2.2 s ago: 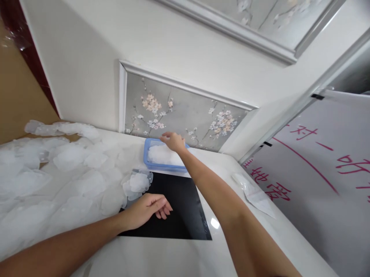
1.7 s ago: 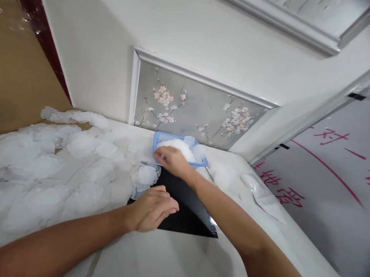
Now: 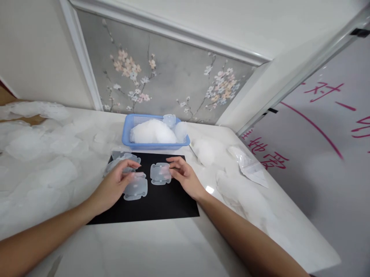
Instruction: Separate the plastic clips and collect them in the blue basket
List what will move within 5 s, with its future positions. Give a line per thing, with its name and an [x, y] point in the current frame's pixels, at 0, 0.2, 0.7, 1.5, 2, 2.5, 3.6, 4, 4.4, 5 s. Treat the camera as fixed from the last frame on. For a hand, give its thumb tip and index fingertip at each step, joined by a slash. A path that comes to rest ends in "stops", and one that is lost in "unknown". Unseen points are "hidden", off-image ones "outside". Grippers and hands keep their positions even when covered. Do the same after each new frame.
translucent plastic clip: [161, 174] [159, 175] [161, 179] [162, 178] [163, 174] [162, 173] [153, 186] hidden hidden hidden
translucent plastic clip: [136, 186] [136, 185] [136, 185] [136, 183] [138, 178] [141, 179] [139, 182] hidden hidden hidden
translucent plastic clip: hidden hidden hidden hidden hidden hidden hidden hidden [151, 178] [167, 174]
translucent plastic clip: hidden hidden hidden hidden hidden hidden hidden hidden [135, 178] [147, 184]
small bunch of translucent clips: hidden hidden hidden hidden hidden hidden hidden hidden [176, 187] [188, 185]
left hand: [138, 170]/[138, 167] [141, 178]/[143, 170] [135, 170]/[140, 164] [132, 189]/[144, 167] [140, 171]/[141, 172] [137, 166]/[143, 164] [133, 187]/[141, 157] [122, 172]/[131, 163] [131, 178]/[142, 171] [142, 182]/[143, 177]
right hand: [168, 170]/[167, 162] [165, 176]/[163, 167] [167, 173]/[164, 173] [173, 172]/[164, 169] [170, 170]/[170, 167] [170, 174]/[167, 163] [152, 177]/[158, 178] [133, 171]/[133, 163] [158, 174]/[155, 169] [173, 169]/[174, 168]

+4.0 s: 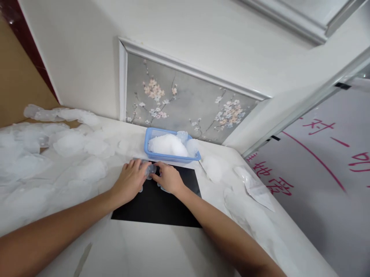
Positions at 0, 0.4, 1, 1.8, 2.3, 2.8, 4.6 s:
translucent plastic clip: hidden [168, 183] [183, 181] [182, 182] [181, 181] [182, 177] hidden
translucent plastic clip: hidden [158, 180] [165, 187] [165, 181] [166, 181] [162, 179] hidden
small bunch of translucent clips: hidden [190, 194] [202, 194] [201, 196] [201, 197] [200, 198] hidden
left hand: [143, 174]/[151, 167] [155, 179]/[164, 174] [162, 184]/[161, 181] [163, 178]/[163, 171] [164, 184]/[167, 172] [163, 174]/[157, 179] [140, 185]/[144, 177]
right hand: [151, 175]/[152, 168] [174, 180]/[172, 176] [189, 177]/[189, 177] [189, 177]/[187, 175] [194, 185]/[185, 177] [187, 177]/[190, 181] [165, 192]/[156, 187]

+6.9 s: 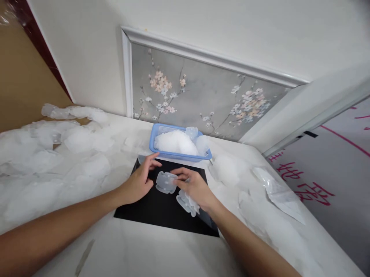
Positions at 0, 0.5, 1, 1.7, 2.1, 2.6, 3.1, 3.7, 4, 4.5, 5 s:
small bunch of translucent clips: [188, 202] [208, 201] [208, 200] [207, 203] [204, 204] [203, 206] [206, 201] [206, 202] [206, 202] [190, 197] hidden
translucent plastic clip: [166, 182] [183, 184] [185, 182] [183, 184] [184, 183] [183, 180] [188, 177] [187, 179] [187, 179] [176, 178] hidden
translucent plastic clip: [143, 159] [150, 159] [169, 181] [167, 178] [164, 178] [164, 178] [169, 178] [167, 176] [166, 176] [168, 181] hidden
left hand: [151, 180]/[159, 156] [147, 167]/[150, 170] [164, 172]/[160, 176] [164, 175]/[167, 166] [162, 173]/[167, 167] [161, 174]/[167, 166] [160, 180]/[164, 178] [163, 176]/[165, 166] [163, 179]/[167, 167] [167, 186]/[170, 173] [164, 198]/[168, 196]
right hand: [171, 181]/[171, 174] [191, 178]/[188, 178] [193, 179]/[188, 177] [190, 181]/[188, 178] [191, 178]/[187, 172] [196, 186]/[187, 176] [194, 176]/[193, 175] [194, 177]/[192, 177] [194, 177]/[196, 180] [178, 170]/[183, 169] [163, 128]/[165, 128]

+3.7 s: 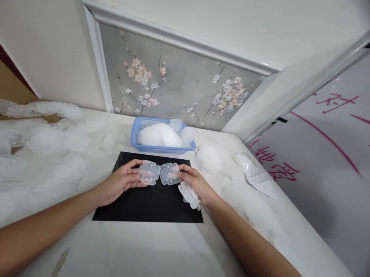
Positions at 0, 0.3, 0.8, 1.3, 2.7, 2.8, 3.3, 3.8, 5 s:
small bunch of translucent clips: [189, 195] [189, 195] [172, 192] hidden hidden hidden hidden hidden hidden
translucent plastic clip: [170, 174] [170, 174] [158, 175] hidden hidden hidden hidden hidden hidden
cluster of translucent clips: [32, 109] [32, 109] [32, 109] [32, 109] [32, 109] [32, 109] [32, 109] [32, 109] [50, 120]
left hand: [145, 174]/[148, 163] [145, 177]/[150, 164] [149, 184]/[153, 170] [147, 196]/[152, 193] unknown
right hand: [176, 172]/[176, 172] [176, 171]/[179, 174] [158, 166]/[165, 164] [144, 124]/[146, 123] [40, 158]/[43, 134] [0, 161]/[9, 133] unknown

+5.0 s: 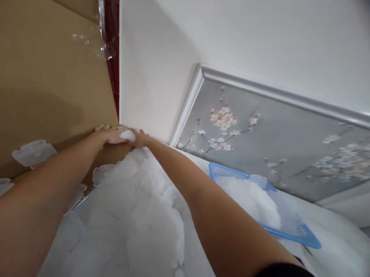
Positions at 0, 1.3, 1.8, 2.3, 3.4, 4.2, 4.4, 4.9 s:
right hand: [129, 145]/[133, 130] outside/[263, 259] outside/[313, 276] outside outside outside outside outside

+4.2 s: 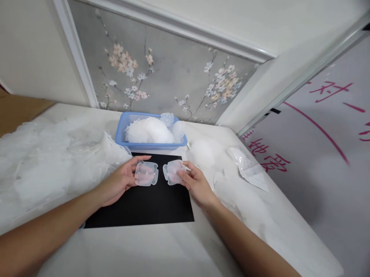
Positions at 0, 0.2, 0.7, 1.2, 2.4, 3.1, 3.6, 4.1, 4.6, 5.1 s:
translucent plastic clip: [175, 172] [174, 170] [174, 170] [176, 172] [155, 184] [191, 191] [191, 191] [186, 197] [180, 203] [183, 201]
translucent plastic clip: hidden hidden hidden hidden [135, 174] [163, 180] [163, 179] [170, 176] [156, 176] [156, 181]
translucent plastic clip: hidden hidden hidden hidden hidden [139, 172] [142, 171] [144, 172] [149, 175] hidden
left hand: [136, 184]/[151, 158] [139, 182]/[151, 157] [151, 180]/[152, 158] [150, 169]/[149, 175] [123, 168]/[141, 159] [130, 180]/[147, 180] [142, 175]/[150, 166] [144, 165]/[143, 160] [145, 176]/[153, 159] [107, 185]/[126, 183]
right hand: [178, 169]/[176, 167] [181, 163]/[177, 163] [186, 157]/[179, 163] [180, 170]/[183, 166] [140, 172]/[142, 170] [177, 172]/[172, 172] [175, 175]/[174, 169] [183, 170]/[182, 167] [162, 180]/[162, 171] [163, 184]/[163, 177]

